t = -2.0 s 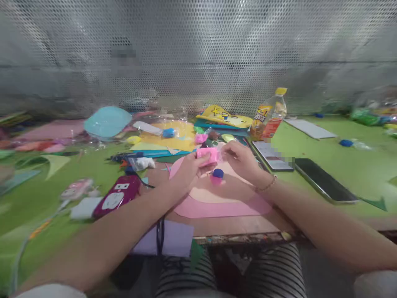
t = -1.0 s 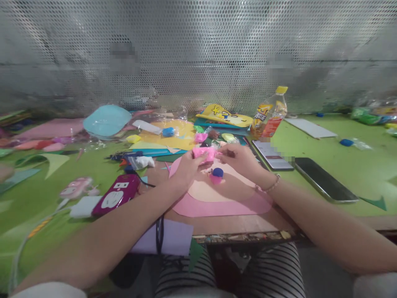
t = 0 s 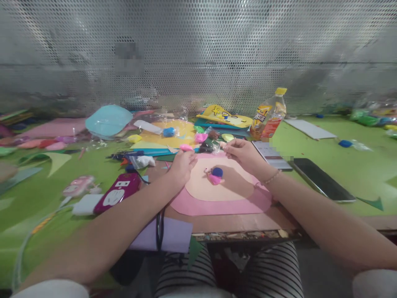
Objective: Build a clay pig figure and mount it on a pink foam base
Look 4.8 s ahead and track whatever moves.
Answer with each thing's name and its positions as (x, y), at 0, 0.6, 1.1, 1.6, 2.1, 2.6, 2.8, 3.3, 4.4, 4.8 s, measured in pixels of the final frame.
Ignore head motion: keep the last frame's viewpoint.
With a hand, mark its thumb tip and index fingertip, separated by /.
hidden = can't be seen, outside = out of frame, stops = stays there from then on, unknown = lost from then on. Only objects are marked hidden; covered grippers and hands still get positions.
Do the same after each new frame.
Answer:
left hand: (195, 153)/(191, 151) (199, 153)/(197, 151) (201, 155)/(201, 151) (218, 164)/(216, 159) (214, 165)/(215, 163) (208, 156)/(207, 158) (205, 156)/(205, 159) (201, 163)/(206, 162) (203, 177)/(206, 180) (203, 177)/(205, 181)
right hand: (222, 147)/(227, 149) (217, 157)/(224, 156) (216, 160)/(219, 155) (215, 166)/(208, 151) (215, 169)/(208, 158) (215, 168)/(211, 162) (213, 171)/(211, 172) (214, 171)/(207, 175) (214, 172)/(209, 177) (216, 173)/(209, 177)

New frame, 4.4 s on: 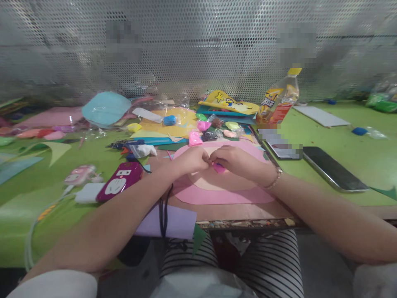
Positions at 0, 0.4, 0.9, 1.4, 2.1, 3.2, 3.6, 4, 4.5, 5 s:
left hand: (206, 166)/(209, 170) (206, 166)/(208, 170) (210, 164)/(215, 166) (209, 163)/(214, 167) (207, 165)/(200, 169) (214, 167)/(196, 166) (214, 164)/(196, 163) (214, 165)/(197, 161) (215, 165)/(197, 163) (215, 164)/(199, 163)
right hand: (218, 161)/(212, 167) (220, 162)/(212, 166) (224, 162)/(216, 167) (228, 166)/(225, 173) (222, 164)/(214, 168) (224, 166)/(217, 170) (224, 169)/(218, 174) (220, 166)/(213, 171) (227, 156)/(215, 163) (224, 169)/(219, 173)

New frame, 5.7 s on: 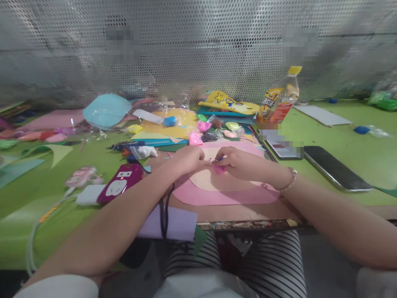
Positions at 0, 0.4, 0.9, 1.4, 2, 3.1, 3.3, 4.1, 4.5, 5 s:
bright pink clay in clear wrapper: (204, 127) (204, 127) (204, 127) (204, 127) (204, 127) hidden hidden hidden (203, 125) (212, 137)
left hand: (216, 164)/(196, 167) (213, 164)/(195, 165) (215, 167)/(197, 167) (216, 164)/(199, 165) (203, 154)/(200, 143) (202, 157)/(201, 154) (202, 157)/(199, 153) (202, 160)/(200, 155) (205, 156)/(200, 141) (215, 144)/(214, 143)
right hand: (223, 165)/(215, 171) (224, 164)/(215, 171) (228, 159)/(213, 166) (229, 155)/(215, 159) (224, 150)/(218, 149) (197, 130)/(189, 131) (195, 131)/(189, 132) (197, 128)/(189, 128) (203, 119)/(199, 121) (224, 137)/(218, 135)

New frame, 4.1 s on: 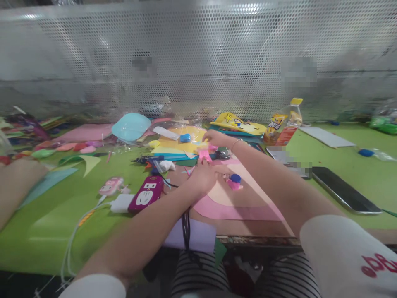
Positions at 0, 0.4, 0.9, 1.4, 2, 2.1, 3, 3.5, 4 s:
bright pink clay in clear wrapper: hidden (216, 143) (229, 156) (230, 159) (232, 159) (233, 160) (236, 167) (233, 167) (221, 157)
left hand: (216, 175)/(213, 170) (219, 171)/(214, 157) (231, 161)/(230, 160) (232, 164)/(231, 162) (237, 163)/(231, 165) (237, 162)/(231, 165) (237, 161)/(232, 170) (235, 158)/(230, 168) (220, 145)/(218, 160)
right hand: (210, 145)/(203, 144) (217, 137)/(213, 139) (238, 156)/(233, 154) (238, 158)/(237, 157) (242, 161)/(239, 163) (243, 160)/(240, 162) (240, 162)/(238, 164) (244, 155)/(243, 159) (240, 154)/(247, 164)

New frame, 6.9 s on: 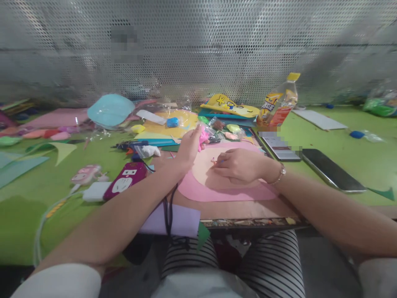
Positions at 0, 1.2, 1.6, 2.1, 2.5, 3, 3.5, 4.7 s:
bright pink clay in clear wrapper: (203, 137) (205, 138) (211, 146) (213, 150) (213, 150) (215, 150) (213, 149) (213, 152)
left hand: (200, 123)/(203, 140) (204, 122)/(205, 140) (214, 139)/(209, 150) (214, 141)/(208, 151) (214, 141)/(207, 152) stops
right hand: (223, 177)/(216, 176) (233, 185)/(220, 171) (227, 165)/(228, 147) (219, 163)/(219, 145) (220, 164)/(218, 151) (218, 163)/(215, 150) (219, 164)/(215, 156) (222, 168)/(216, 154)

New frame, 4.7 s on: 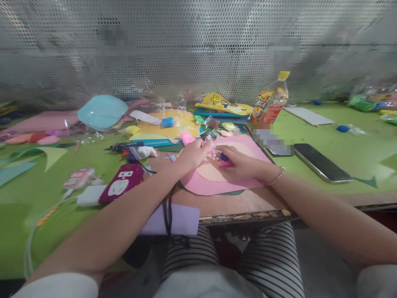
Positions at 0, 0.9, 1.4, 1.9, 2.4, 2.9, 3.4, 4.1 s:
left hand: (211, 140)/(204, 152) (213, 142)/(212, 151) (211, 141)/(210, 149) (213, 139)/(210, 149) (213, 140)/(211, 150) (212, 140)/(209, 151) (210, 140)/(209, 148) (210, 137)/(211, 148)
right hand: (219, 165)/(213, 152) (226, 164)/(226, 162) (223, 163)/(223, 161) (226, 167)/(215, 161) (224, 166)/(216, 159) (223, 162)/(217, 158) (223, 151)/(224, 158) (222, 155)/(222, 159)

